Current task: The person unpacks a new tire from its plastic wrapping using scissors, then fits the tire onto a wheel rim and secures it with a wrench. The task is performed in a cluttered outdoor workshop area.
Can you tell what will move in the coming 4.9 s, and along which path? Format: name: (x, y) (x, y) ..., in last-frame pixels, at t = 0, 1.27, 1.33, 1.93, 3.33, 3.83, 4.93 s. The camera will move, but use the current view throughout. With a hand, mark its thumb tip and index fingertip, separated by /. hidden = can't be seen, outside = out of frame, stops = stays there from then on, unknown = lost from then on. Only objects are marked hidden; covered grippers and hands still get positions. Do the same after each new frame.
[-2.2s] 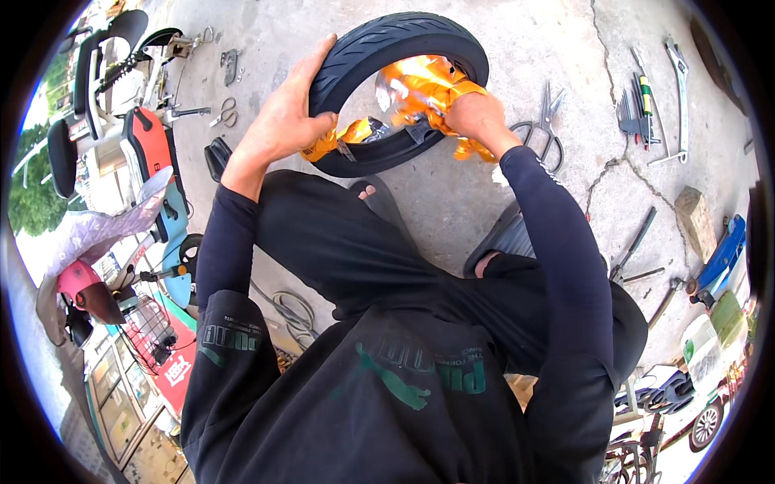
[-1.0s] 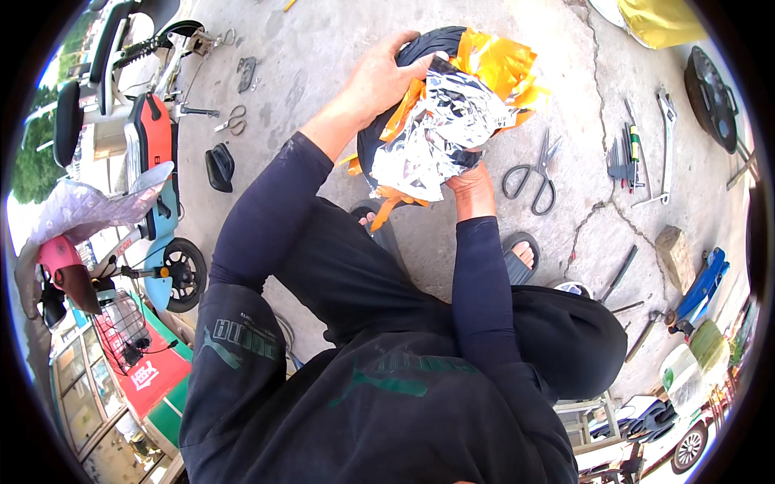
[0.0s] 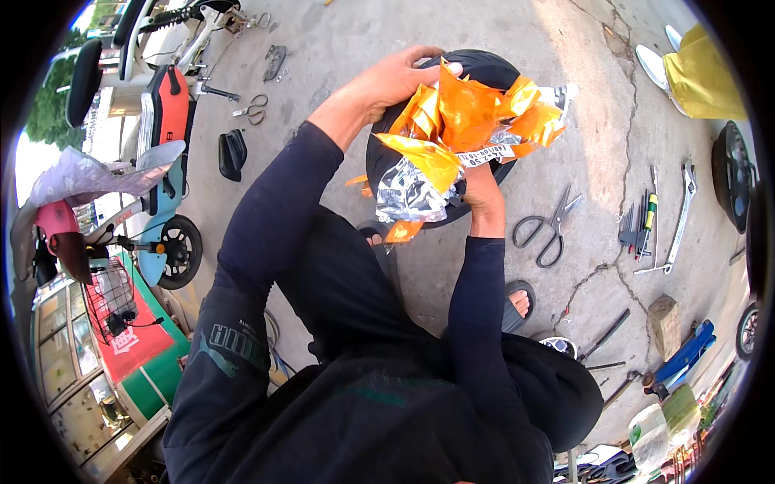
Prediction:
black rubber tire: (442, 136) (477, 170) (478, 169) (497, 173) (495, 154) (503, 153) (500, 174)
orange and silver foil wrapping: (460, 139) (475, 195) (476, 195) (472, 221) (476, 108) (536, 157) (527, 195)
left hand: (457, 68)/(444, 57) (513, 169)/(496, 99) (506, 161)/(488, 95) (524, 160)/(501, 95) (556, 113)/(527, 85) (563, 109)/(537, 84) (535, 142)/(507, 98)
right hand: (435, 153)/(440, 128) (446, 203)/(453, 195) (445, 203)/(451, 198) (450, 195)/(459, 189) (496, 128)/(504, 109) (490, 146)/(496, 127) (524, 201)/(527, 185)

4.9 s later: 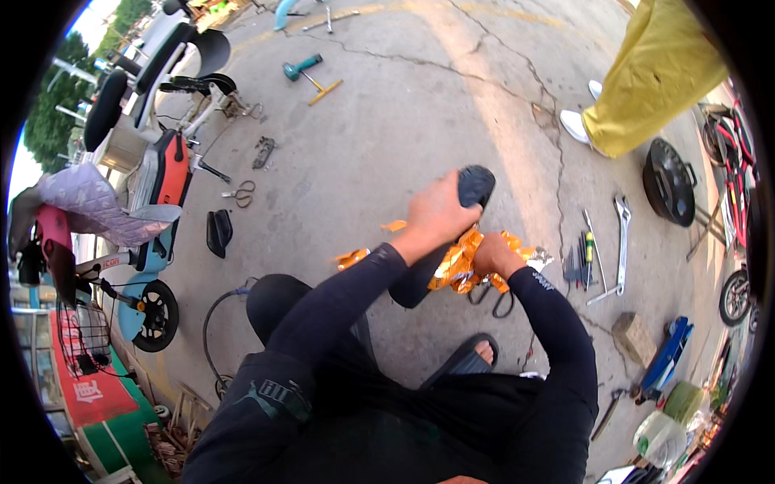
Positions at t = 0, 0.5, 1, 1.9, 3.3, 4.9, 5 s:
black rubber tire: (443, 237) (415, 301) (452, 250) (455, 233) (507, 247) (408, 219) (411, 207)
orange and silver foil wrapping: (472, 260) (481, 220) (509, 309) (430, 252) (400, 265) (485, 256) (497, 257)
left hand: (466, 208)/(444, 180) (405, 254)/(382, 231) (402, 272)/(375, 218) (424, 244)/(406, 201) (426, 254)/(415, 211) (431, 199)/(419, 166) (415, 171)/(406, 152)
right hand: (470, 265)/(471, 253) (500, 249)/(506, 240) (496, 329)/(502, 327) (413, 273)/(417, 256) (393, 276)/(399, 263) (487, 289)/(485, 272) (494, 289)/(493, 275)

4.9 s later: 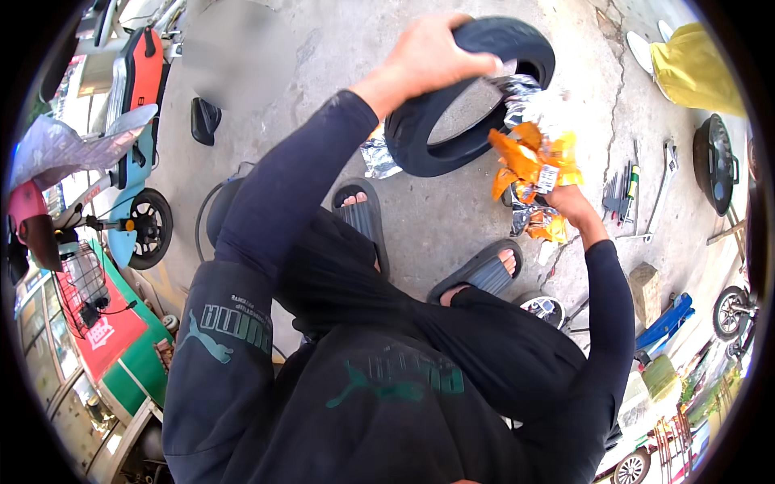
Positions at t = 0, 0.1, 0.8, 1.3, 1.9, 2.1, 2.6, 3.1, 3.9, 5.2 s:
black rubber tire: (470, 97) (476, 80) stops
orange and silver foil wrapping: (535, 160) (548, 165) (526, 158) (514, 78) (677, 69) (720, 144) (649, 459) hidden hidden hidden
left hand: (500, 79)/(484, 35) (479, 40)/(464, 17) (363, 140)/(362, 129) (415, 46)/(424, 39) outside (640, 56)/(614, 74) outside unknown
right hand: (532, 198)/(531, 178) (539, 201)/(539, 184) (518, 198)/(517, 182) (502, 123)/(504, 91) (645, 123)/(668, 94) (703, 168)/(696, 146) (649, 469)/(647, 447) unknown

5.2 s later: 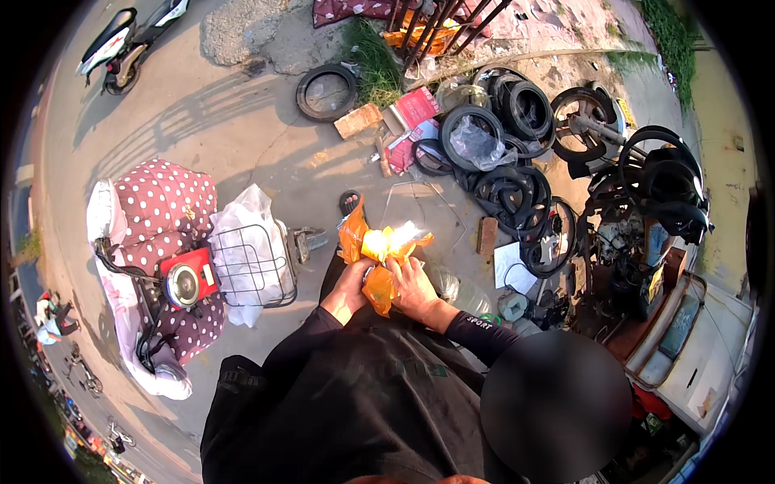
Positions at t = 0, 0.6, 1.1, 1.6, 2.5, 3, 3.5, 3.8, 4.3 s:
orange and silver foil wrapping: (378, 252) (430, 125) (448, 49) hidden hidden hidden hidden hidden hidden
left hand: (375, 258)/(384, 251) (431, 127)/(433, 140) (426, 226)/(416, 226) (437, 221)/(430, 221) (422, 311)/(422, 310) (462, 319)/(467, 312) (411, 378)/(413, 371) (413, 372)/(416, 363) (422, 406)/(424, 399)
right hand: (393, 293)/(392, 274) (442, 162)/(442, 152) (451, 51)/(453, 46) (462, 48)/(463, 44) (447, 155)/(444, 154) (309, 259)/(312, 254) (293, 338)/(289, 334) (316, 414)/(315, 410) (299, 383)/(297, 382)

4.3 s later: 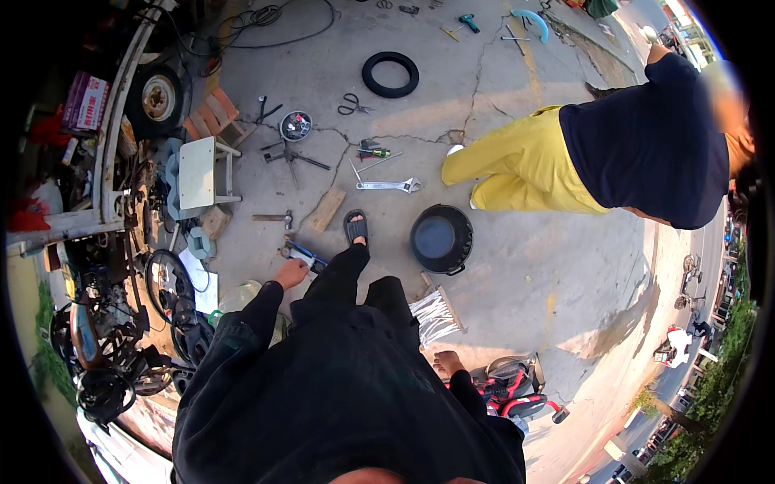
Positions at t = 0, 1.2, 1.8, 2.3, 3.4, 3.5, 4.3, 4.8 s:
black rubber tire: (390, 74) (390, 74) (401, 74) (417, 6) outside outside outside outside
left hand: (310, 268)/(307, 268) (408, 87)/(402, 88) (425, 89)/(409, 89) outside/(425, 6) outside outside outside outside
right hand: (436, 352)/(435, 355) (470, 91)/(469, 95) (455, 137)/(455, 144) (509, 54)/(509, 58) outside outside outside outside

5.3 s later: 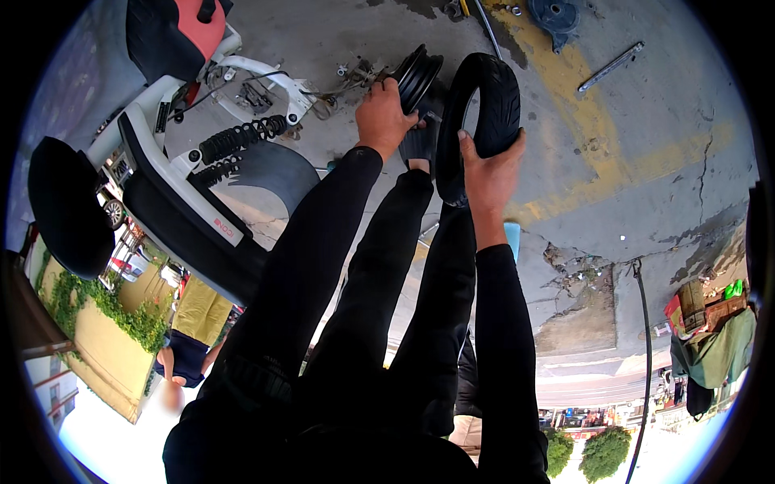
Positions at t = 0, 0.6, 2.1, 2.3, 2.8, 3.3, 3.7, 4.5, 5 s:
black rubber tire: (478, 127) (471, 121) (431, 50) (423, 53) (422, 52) (414, 60) (431, 56) (414, 45) (419, 36)
black wheel rim with hub motor: (412, 82) (409, 79) (393, 67) (389, 63) (386, 67) (380, 79) (399, 67) (386, 62) (392, 44)
left hand: (416, 111)/(392, 90) (427, 103)/(395, 86) (424, 115)/(392, 100) (428, 98)/(392, 95) (420, 72)/(410, 90) (417, 83)/(413, 100) (430, 41)/(405, 33) (393, 26)/(374, 22) (425, 16)/(397, 7)
right hand: (468, 136)/(522, 131) (470, 117)/(522, 120) (430, 54)/(476, 25) (423, 49)/(465, 9) (423, 73)/(467, 28) (402, 46)/(412, 21) outside/(428, 13) outside outside

